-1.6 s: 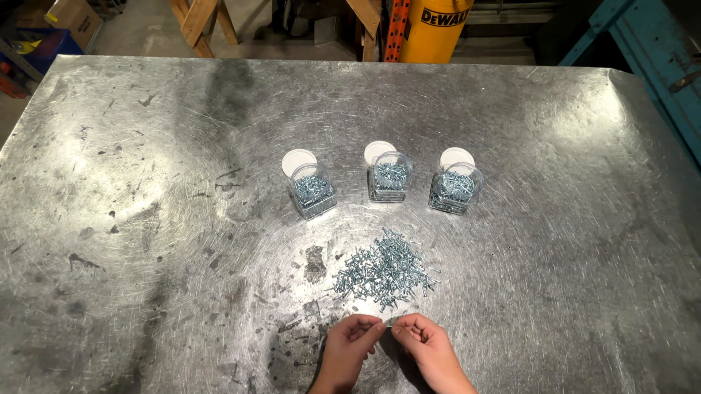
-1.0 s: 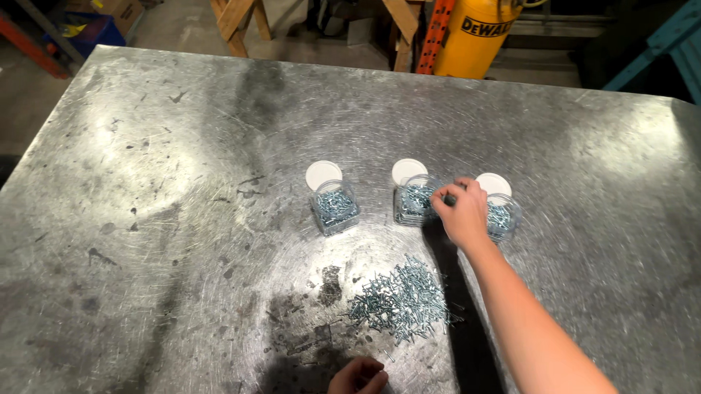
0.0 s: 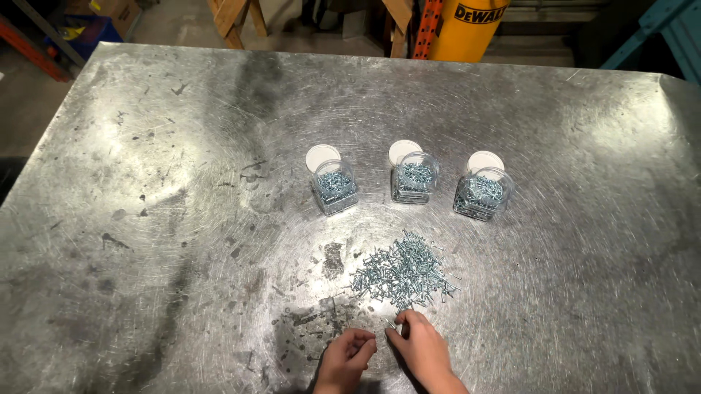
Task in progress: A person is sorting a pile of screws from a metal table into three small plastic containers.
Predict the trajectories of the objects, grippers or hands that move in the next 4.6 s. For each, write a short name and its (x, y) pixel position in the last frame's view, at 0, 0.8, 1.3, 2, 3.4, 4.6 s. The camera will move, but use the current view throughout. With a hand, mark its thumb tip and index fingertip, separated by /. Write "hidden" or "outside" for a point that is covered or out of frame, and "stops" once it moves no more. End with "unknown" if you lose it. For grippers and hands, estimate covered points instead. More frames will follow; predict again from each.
small silver screw: (392, 324) (405, 326) (407, 327) (406, 324) (410, 328) (481, 180)
left hand: (373, 343)/(374, 341) (402, 335)/(401, 330) (403, 333)/(403, 328) (400, 330)/(400, 323) (405, 338)/(402, 335) (382, 338)/(380, 335)
right hand: (387, 330)/(398, 330) (412, 331)/(406, 322) (412, 333)/(409, 331) (416, 329)/(407, 330) (416, 335)/(414, 336) (485, 181)/(486, 184)

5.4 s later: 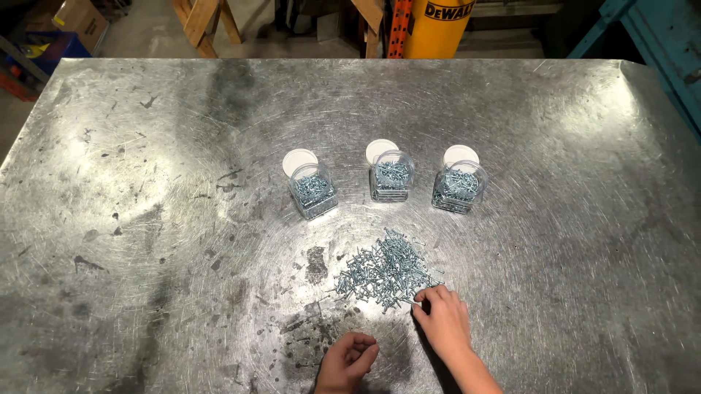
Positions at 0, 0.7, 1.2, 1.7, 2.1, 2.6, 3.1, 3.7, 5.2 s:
small silver screw: (414, 303) (409, 304) (397, 333) (394, 333) (395, 335) (397, 335) (395, 336) (392, 335) (473, 169)
left hand: (376, 348)/(376, 345) (374, 345)/(374, 343) (395, 338)/(395, 333) (391, 340)/(393, 334) (392, 341)/(391, 333) (392, 338)/(391, 336) (396, 345)/(395, 337) (389, 338)/(388, 332) (371, 340)/(367, 334)
right hand: (415, 307)/(418, 302) (407, 310)/(411, 308) (403, 344)/(404, 337) (404, 336)/(400, 341) (403, 338)/(399, 341) (407, 336)/(401, 341) (404, 339)/(398, 340) (399, 348)/(398, 338) (480, 175)/(474, 174)

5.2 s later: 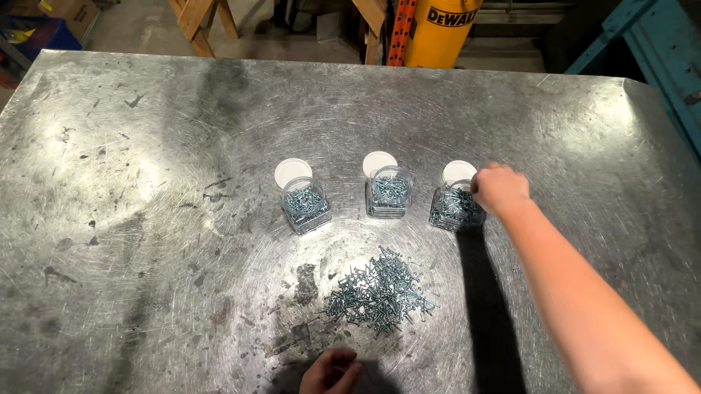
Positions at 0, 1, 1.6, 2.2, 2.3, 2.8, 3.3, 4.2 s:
small silver screw: hidden (413, 317) (404, 357) (392, 361) (389, 364) (388, 365) (390, 371) (387, 371)
left hand: (360, 367)/(357, 359) (367, 391)/(365, 385) (381, 377)/(381, 364) (387, 371)/(389, 362) (384, 370)/(388, 361) (382, 371)/(381, 365) (390, 382)/(389, 367) (383, 378)/(382, 368)
right hand: (480, 195)/(474, 194) (411, 321)/(416, 329) (403, 369)/(406, 366) (397, 370)/(393, 372) (398, 368)/(394, 374) (395, 370)/(387, 368) (397, 373)/(390, 371) (390, 384)/(390, 372)

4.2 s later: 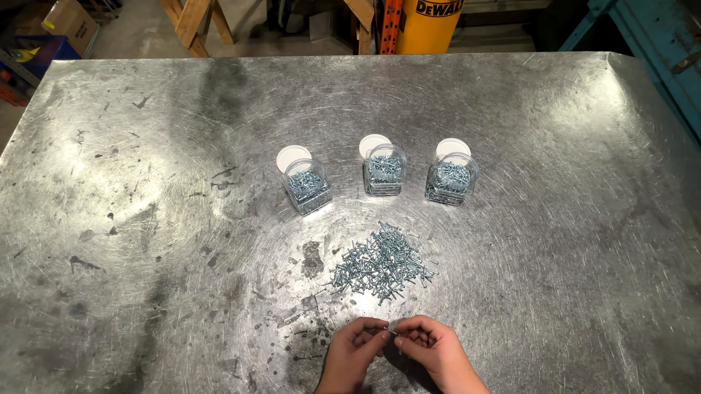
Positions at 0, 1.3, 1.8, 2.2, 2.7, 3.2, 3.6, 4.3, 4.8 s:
small silver screw: (392, 331) (470, 171) hidden hidden hidden hidden hidden hidden hidden
small silver screw: hidden hidden hidden (427, 287) (407, 308) (396, 327) stops
left hand: (389, 336)/(387, 328) (380, 340)/(376, 334) (374, 338)/(371, 332) (380, 346)/(378, 340) (385, 334)/(386, 329) (395, 331)/(394, 331) (395, 338)/(389, 335) (391, 337)/(389, 330) (394, 336)/(392, 329)
right hand: (395, 342)/(395, 331) (474, 177)/(473, 180) (462, 230)/(462, 231) (423, 290)/(433, 293) (410, 312)/(403, 317) (400, 336)/(396, 335) (400, 330)/(395, 335) (404, 326)/(401, 333) (401, 331)/(401, 342)

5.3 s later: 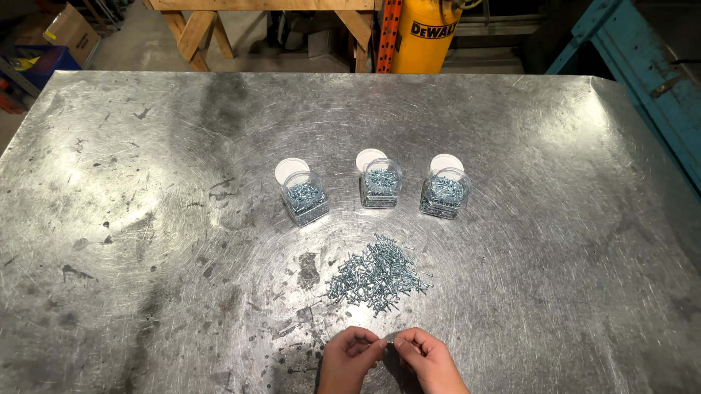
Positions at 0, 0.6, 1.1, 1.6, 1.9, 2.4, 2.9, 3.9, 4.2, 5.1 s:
small silver screw: (390, 341) (391, 341) (471, 200) (448, 180) hidden hidden hidden hidden hidden hidden
small silver screw: hidden hidden hidden hidden hidden hidden (383, 306) (383, 330) stops
left hand: (385, 342)/(378, 343) (388, 343)/(381, 343) (381, 353)/(375, 347) (368, 352)/(363, 349) (369, 351)/(365, 349) (369, 361)/(365, 359) (370, 357)/(367, 356) (379, 329)/(380, 328) stops
right hand: (396, 340)/(394, 348) (395, 346)/(395, 346) (473, 203)/(473, 202) (452, 183)/(454, 180) (408, 276)/(407, 274) (381, 317)/(385, 310) (382, 311)/(384, 305) (383, 340)/(382, 330) (387, 338)/(386, 338) (388, 338)/(386, 334)

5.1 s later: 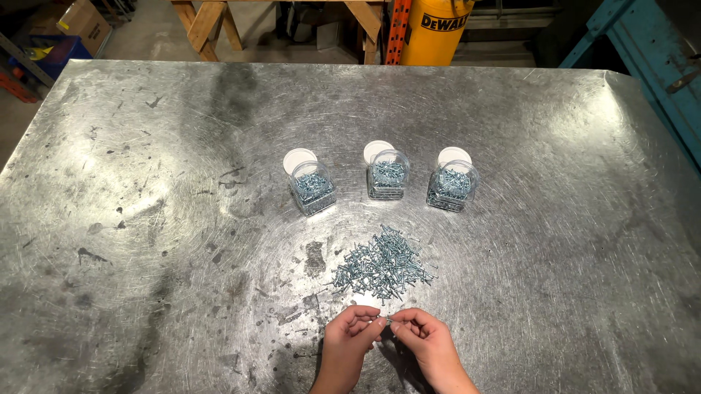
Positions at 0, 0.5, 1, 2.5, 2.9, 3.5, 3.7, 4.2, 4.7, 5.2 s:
small silver screw: (388, 320) (387, 319) (390, 319) (386, 324) (314, 221) (318, 175) hidden hidden hidden hidden
small silver screw: hidden hidden hidden hidden hidden hidden hidden (397, 295) (390, 319) (389, 325)
left hand: (384, 322)/(380, 317) (385, 323)/(382, 317) (387, 330)/(385, 322) (383, 327)/(381, 323) (318, 225)/(318, 225) (317, 178)/(317, 183) (317, 205)/(317, 214) (358, 348)/(359, 344) (390, 325)/(390, 317) (383, 326)/(386, 320)
right hand: (393, 326)/(391, 322) (393, 327)/(392, 325) (397, 321)/(396, 325) (392, 330)/(390, 331) (394, 325)/(391, 324) (399, 324)/(396, 320) (405, 316)/(406, 306) (396, 301)/(400, 300) (397, 332)/(396, 330) (396, 330)/(391, 326)

